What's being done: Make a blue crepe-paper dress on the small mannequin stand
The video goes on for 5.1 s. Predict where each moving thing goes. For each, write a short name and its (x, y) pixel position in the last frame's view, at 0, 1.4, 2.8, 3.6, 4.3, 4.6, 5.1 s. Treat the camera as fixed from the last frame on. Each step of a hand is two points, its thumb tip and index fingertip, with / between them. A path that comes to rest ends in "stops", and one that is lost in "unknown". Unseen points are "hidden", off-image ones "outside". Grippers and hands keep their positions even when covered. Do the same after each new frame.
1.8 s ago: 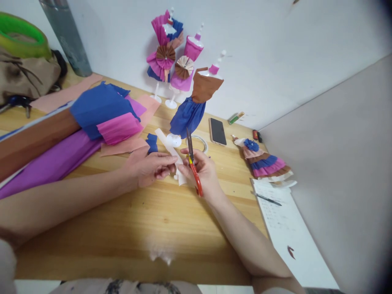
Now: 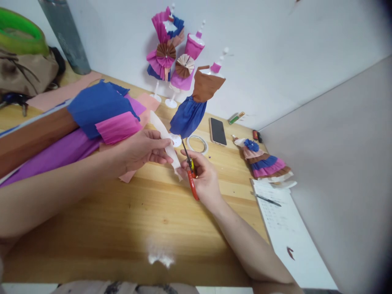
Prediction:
scissors with red and yellow handles: (190, 170) (197, 178) (201, 166) (200, 166) (203, 169) (207, 166) (211, 164)
white crepe-paper strip: (168, 145) (161, 126) (171, 144) (171, 148) (172, 146) stops
left hand: (174, 142)/(172, 147) (165, 121)/(163, 127) (170, 136)/(171, 132) (172, 141)/(172, 140) (172, 137)/(169, 137) (174, 140)/(170, 140) (175, 140)/(172, 139)
right hand: (174, 170)/(179, 153) (195, 188)/(177, 175) (184, 165)/(189, 152) (180, 167)/(187, 152) (181, 171)/(187, 155) (186, 169)/(189, 154) (192, 169)/(192, 153)

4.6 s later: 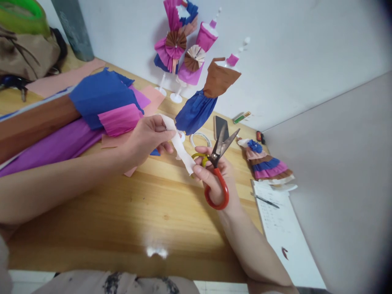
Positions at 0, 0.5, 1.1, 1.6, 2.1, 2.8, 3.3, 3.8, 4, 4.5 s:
scissors with red and yellow handles: (214, 164) (219, 163) (207, 172) (199, 173) stops
white crepe-paper strip: (178, 144) (181, 144) (174, 130) (175, 133) (182, 140) (182, 141) (183, 142) stops
left hand: (180, 135)/(176, 135) (182, 136)/(178, 135) (178, 121)/(173, 119) (180, 124)/(175, 124) (183, 133)/(180, 132) (186, 144)/(186, 136) stops
right hand: (192, 166)/(194, 151) (199, 167)/(198, 150) (199, 183)/(184, 168) (188, 178)/(179, 173) (193, 172)/(177, 175) (193, 173)/(183, 183) (197, 169)/(178, 175) (200, 165)/(174, 176) (202, 162)/(176, 179) (203, 161)/(178, 181)

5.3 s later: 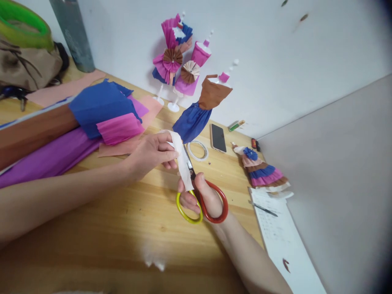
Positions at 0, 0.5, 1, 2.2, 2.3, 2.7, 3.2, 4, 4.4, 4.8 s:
white crepe-paper strip: (181, 156) (183, 162) (183, 162) (179, 163) (180, 164) (180, 164) (180, 164) (181, 166) stops
right hand: (199, 172)/(177, 191) (206, 171)/(176, 194) (204, 170)/(193, 205) (200, 175)/(179, 201) (200, 175)/(177, 199) (201, 172)/(177, 195) (203, 173)/(177, 196) (201, 175)/(180, 196) (200, 176)/(177, 196) (200, 174)/(176, 196)

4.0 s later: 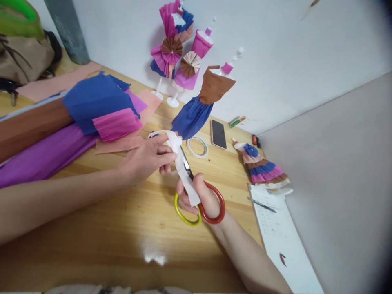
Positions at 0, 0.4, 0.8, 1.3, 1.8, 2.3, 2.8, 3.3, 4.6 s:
left hand: (178, 156)/(180, 149) (178, 157)/(179, 140) (178, 160)/(178, 149) (179, 152)/(179, 152) (177, 147)/(174, 141) (177, 152)/(175, 145) (177, 152)/(176, 141) (177, 153)/(178, 141) (177, 156)/(180, 141)

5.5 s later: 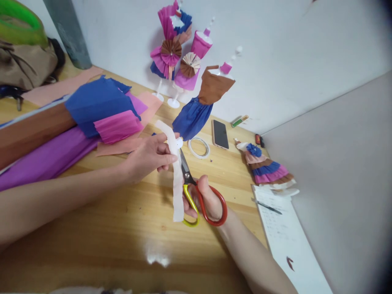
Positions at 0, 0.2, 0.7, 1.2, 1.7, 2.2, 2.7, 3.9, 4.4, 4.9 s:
left hand: (179, 160)/(181, 139) (180, 161)/(182, 143) (181, 162)/(182, 150) (182, 149)/(177, 153) (179, 151)/(177, 150) (177, 152)/(178, 146) (178, 154)/(179, 148) (180, 161)/(179, 155) (179, 160)/(176, 156) (182, 154)/(180, 153)
right hand: (206, 174)/(176, 195) (206, 175)/(187, 202) (207, 173)/(189, 202) (204, 172)/(183, 190) (199, 176)/(181, 193) stops

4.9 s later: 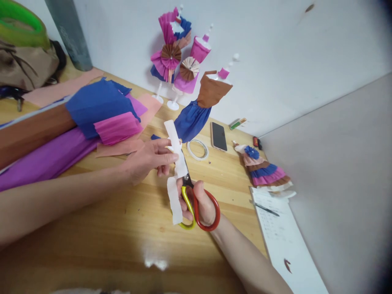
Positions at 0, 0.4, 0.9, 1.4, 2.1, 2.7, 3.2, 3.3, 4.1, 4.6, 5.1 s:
white crepe-paper strip: (179, 171) (177, 173) (177, 174) (176, 175) (175, 179) (174, 179) (174, 179) (173, 179) (175, 181) (173, 180) (173, 183)
left hand: (181, 155)/(179, 155) (180, 152)/(177, 155) (179, 157)/(174, 162) (176, 158)/(172, 164) (177, 160)/(171, 164) (177, 162)/(170, 166) (177, 153)/(163, 163) (176, 154)/(162, 160) (178, 160)/(166, 163) (176, 159)/(165, 164) (177, 163)/(169, 167)
right hand: (200, 179)/(178, 195) (197, 183)/(176, 195) (198, 183)/(174, 197) (198, 181)/(175, 194) (197, 184)/(173, 198) (197, 181)/(177, 199) (196, 183)/(177, 200) (195, 185)/(176, 200) (197, 183)/(171, 201) (198, 184)/(174, 198) (198, 181)/(173, 198)

